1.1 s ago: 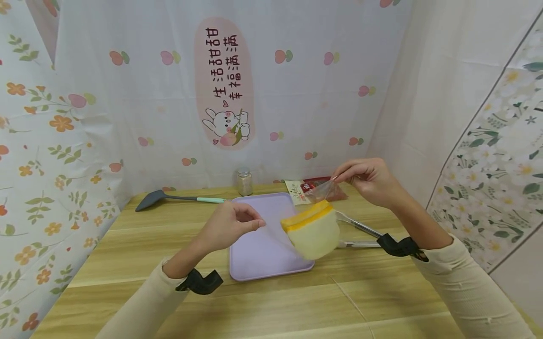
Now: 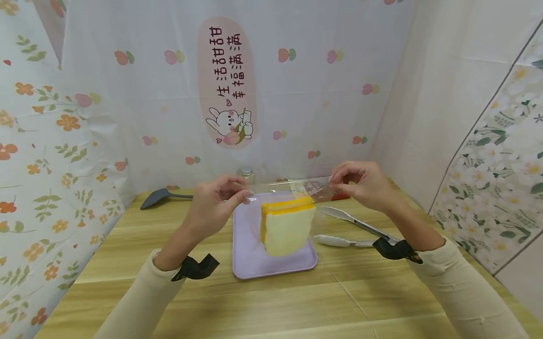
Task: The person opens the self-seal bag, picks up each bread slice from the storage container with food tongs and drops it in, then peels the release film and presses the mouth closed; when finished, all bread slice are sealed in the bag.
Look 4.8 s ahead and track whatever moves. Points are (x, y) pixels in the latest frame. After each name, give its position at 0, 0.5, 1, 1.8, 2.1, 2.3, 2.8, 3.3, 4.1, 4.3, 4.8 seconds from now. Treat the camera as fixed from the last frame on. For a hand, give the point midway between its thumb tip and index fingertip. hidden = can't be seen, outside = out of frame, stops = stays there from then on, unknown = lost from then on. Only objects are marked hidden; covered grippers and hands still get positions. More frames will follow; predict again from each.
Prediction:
clear self-seal bag with bread slices: (287, 219) (277, 232) (269, 234) (270, 233) (266, 229) (269, 230) (273, 227) (271, 222) (242, 227) (236, 224) (217, 238)
left hand: (251, 192) (261, 187) (262, 184) (261, 188) (254, 188) (247, 189) (237, 191) (235, 192) (203, 204) (198, 207) (179, 212)
right hand: (335, 187) (321, 202) (276, 211) (290, 205) (301, 208) (308, 208) (326, 197) (323, 191) (287, 195) (280, 196) (256, 208)

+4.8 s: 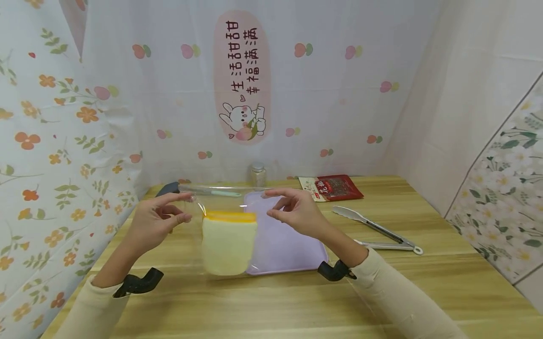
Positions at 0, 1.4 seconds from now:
clear self-seal bag with bread slices: (229, 234) (207, 236)
right hand: (269, 205) (239, 206)

